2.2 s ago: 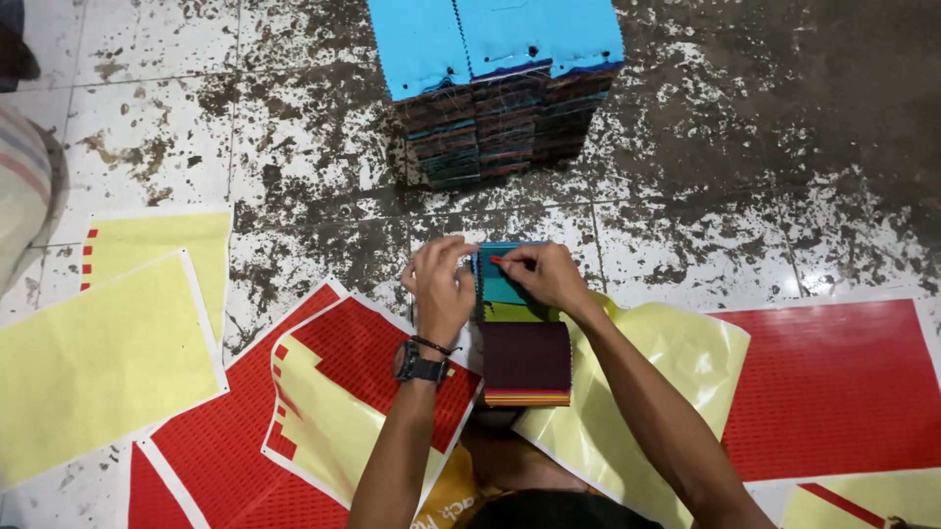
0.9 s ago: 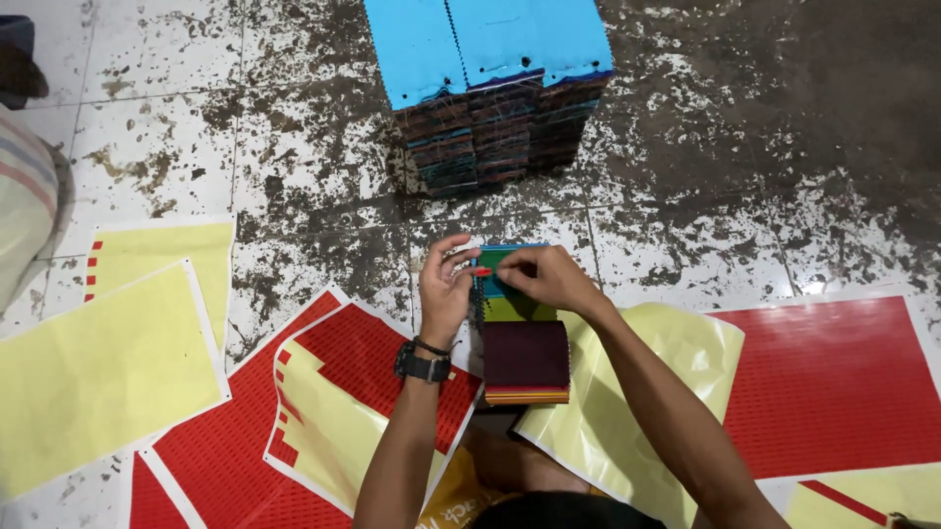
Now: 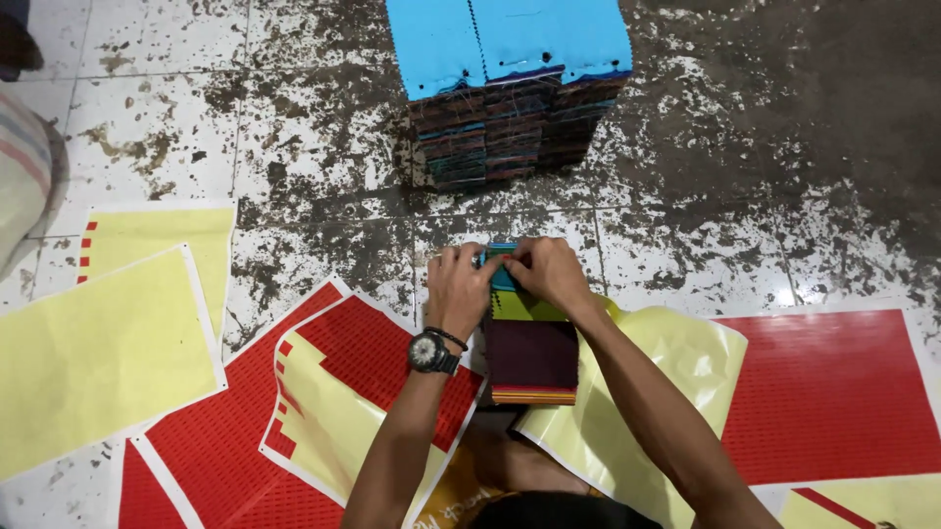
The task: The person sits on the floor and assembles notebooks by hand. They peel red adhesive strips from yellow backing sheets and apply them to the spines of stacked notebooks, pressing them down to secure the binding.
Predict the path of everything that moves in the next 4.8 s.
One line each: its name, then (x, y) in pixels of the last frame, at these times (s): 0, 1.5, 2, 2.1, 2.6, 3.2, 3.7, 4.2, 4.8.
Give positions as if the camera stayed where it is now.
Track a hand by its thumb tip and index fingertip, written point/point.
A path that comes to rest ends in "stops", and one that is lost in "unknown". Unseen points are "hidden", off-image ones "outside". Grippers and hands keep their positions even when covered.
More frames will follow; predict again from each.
left hand: (483, 269)/(498, 263) (492, 289)/(504, 248) (511, 272)/(503, 245) (506, 258)/(502, 245) (492, 250)/(500, 243) (502, 275)/(509, 270) (481, 281)/(489, 270) (371, 419)/(378, 404) (400, 434)/(366, 410)
right hand: (512, 270)/(512, 266) (569, 312)/(511, 247) (529, 274)/(521, 247) (528, 267)/(524, 249) (531, 277)/(532, 272) (543, 317)/(529, 325) (563, 294)/(544, 290) (591, 360)/(595, 357) (430, 451)/(440, 414)

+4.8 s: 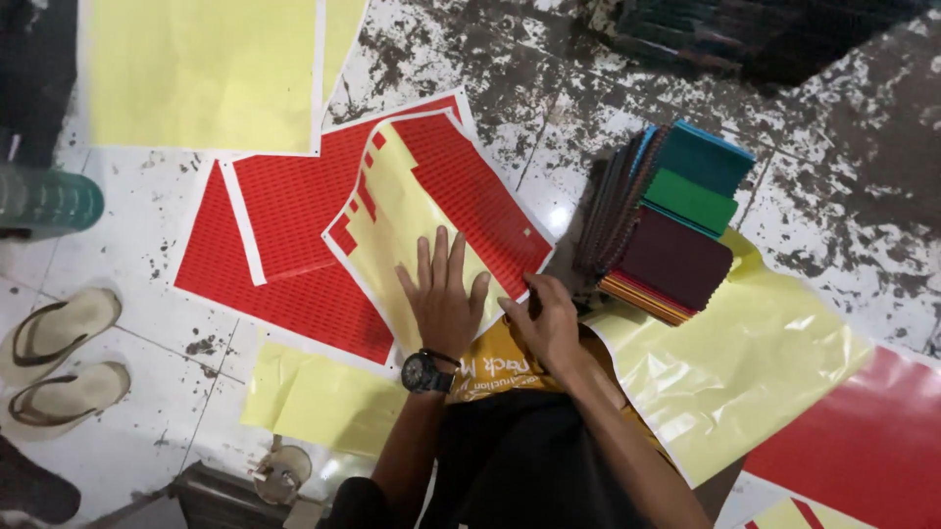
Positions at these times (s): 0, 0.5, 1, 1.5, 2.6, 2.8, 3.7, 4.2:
left hand: (486, 271)/(462, 234) (506, 310)/(504, 302) (514, 307)/(509, 306) (506, 309)/(499, 292) (505, 309)/(476, 278) (503, 308)/(473, 277) (490, 282)/(462, 253) (490, 287)/(457, 257)
right hand: (502, 302)/(524, 274) (512, 304)/(529, 292) (531, 313)/(522, 295) (511, 295)/(520, 291) (507, 296)/(517, 293) (515, 301)/(511, 298) (504, 283)/(512, 279) (500, 280)/(514, 264)

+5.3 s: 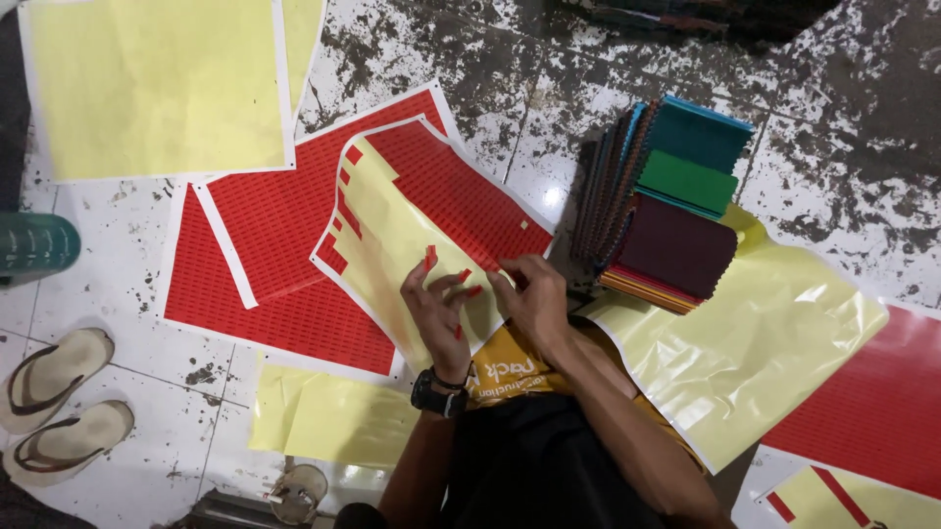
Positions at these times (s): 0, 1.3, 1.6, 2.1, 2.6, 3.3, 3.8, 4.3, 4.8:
small red sticker: hidden hidden hidden (648, 151) (752, 124) (679, 122) (674, 123) (670, 125) hidden
small red sticker: hidden hidden hidden (605, 274) (664, 203) hidden hidden hidden hidden
left hand: (418, 293)/(423, 259) (520, 223)/(519, 197) (542, 218)/(533, 196) (632, 164)/(611, 134) (731, 81)/(738, 124) (641, 120)/(654, 117) (633, 128)/(657, 133) (622, 130)/(661, 116) (618, 133)/(653, 104)
right hand: (487, 276)/(500, 266) (547, 315)/(555, 301) (561, 313)/(569, 309) (618, 270)/(665, 231) (774, 133)/(770, 120) (691, 130)/(684, 131) (668, 136)/(663, 133) (675, 143)/(683, 135) (695, 149)/(701, 156)

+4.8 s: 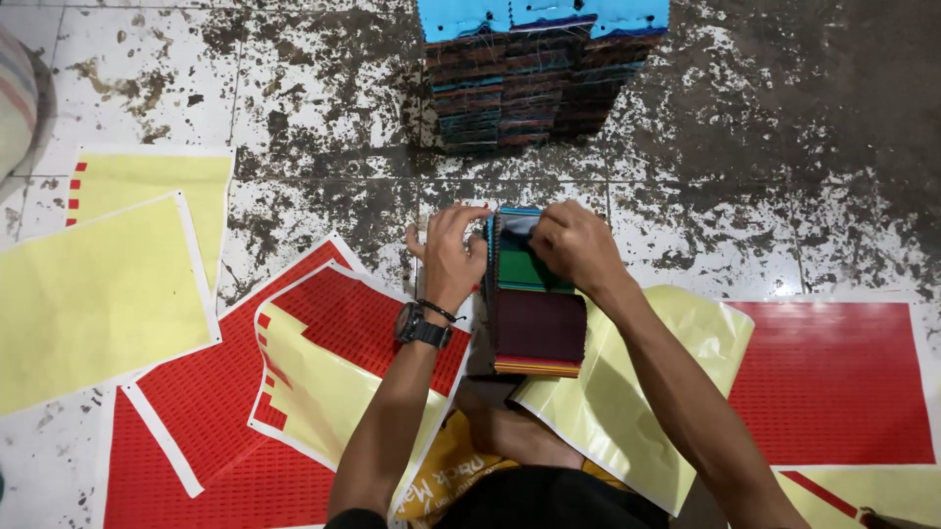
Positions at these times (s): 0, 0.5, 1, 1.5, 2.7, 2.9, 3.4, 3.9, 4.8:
left hand: (473, 243)/(489, 216) (489, 249)/(507, 217) (470, 251)/(492, 232) (489, 233)/(504, 230) (491, 247)/(508, 221) (487, 251)/(497, 211) (499, 259)/(506, 212) (473, 243)/(495, 230) (479, 239)/(485, 203)
right hand: (541, 235)/(546, 239) (519, 240)/(516, 233) (517, 232)/(513, 227) (532, 234)/(530, 211) (520, 245)/(519, 242) (524, 239)/(522, 238) (519, 237)/(518, 237) (518, 231)/(516, 233) (523, 255)/(521, 243)

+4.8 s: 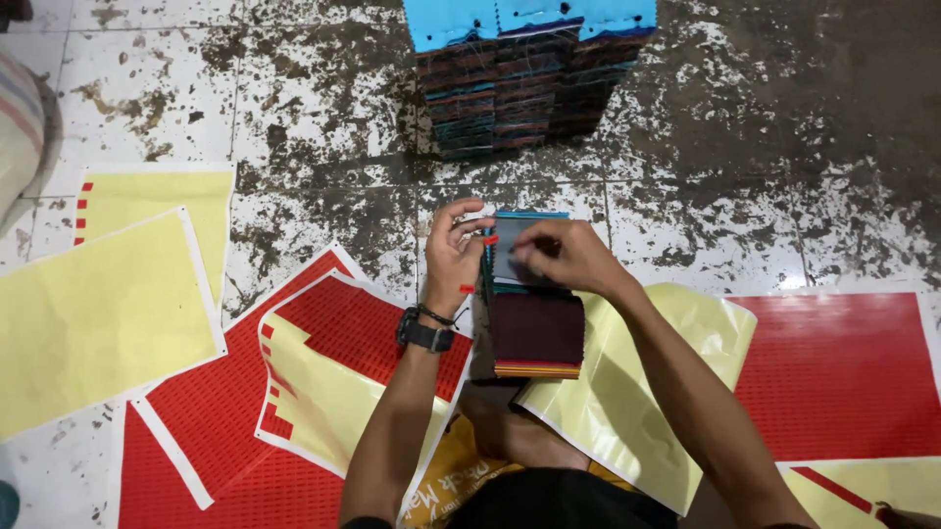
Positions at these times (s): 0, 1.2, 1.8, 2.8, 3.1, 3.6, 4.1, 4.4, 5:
small red sticker: (466, 289) hidden (449, 275) (493, 270) (481, 256) hidden hidden hidden (509, 264)
left hand: (475, 242)/(480, 207) (484, 243)/(503, 233) (457, 224)/(466, 206) (510, 206)/(513, 202) (470, 202)/(475, 195) (484, 243)/(498, 233) (490, 242)/(502, 237) (469, 244)/(480, 230) (500, 202)/(508, 200)
right hand: (519, 257)/(516, 245) (515, 238)/(519, 231) (533, 251)/(536, 249) (507, 254)/(502, 248) (522, 248)/(518, 244) (513, 237)/(513, 235) (532, 233)/(529, 223) (533, 224)/(539, 233) (516, 265)/(511, 264)

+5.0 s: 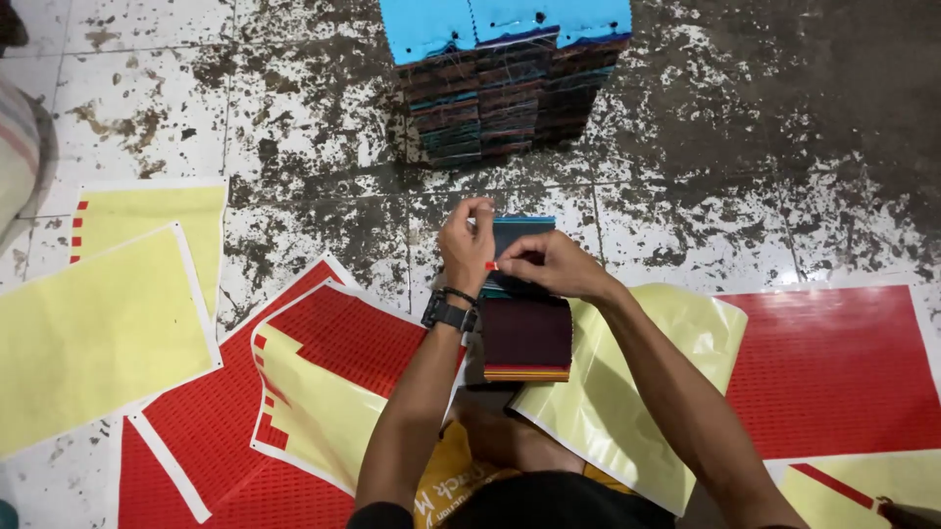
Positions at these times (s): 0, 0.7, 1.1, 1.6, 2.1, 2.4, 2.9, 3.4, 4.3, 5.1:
small red sticker: (491, 266) (493, 232) (493, 232) (493, 233) hidden hidden hidden hidden hidden hidden
left hand: (483, 205)/(492, 203) (460, 239)/(475, 239) (473, 243)/(492, 236) (462, 244)/(478, 231) (477, 235)/(500, 230) (493, 253)/(504, 227) (485, 252)/(499, 222) (449, 269)/(447, 244) (375, 425)/(354, 406) (389, 423)/(381, 410)
right hand: (501, 267)/(496, 266) (504, 236)/(503, 240) (513, 241)/(510, 214) (518, 240)/(518, 224) (530, 277)/(528, 271) (524, 298)/(521, 281) (533, 297)/(517, 289) (512, 270)/(501, 257) (389, 413)/(399, 383) (402, 411)/(407, 398)

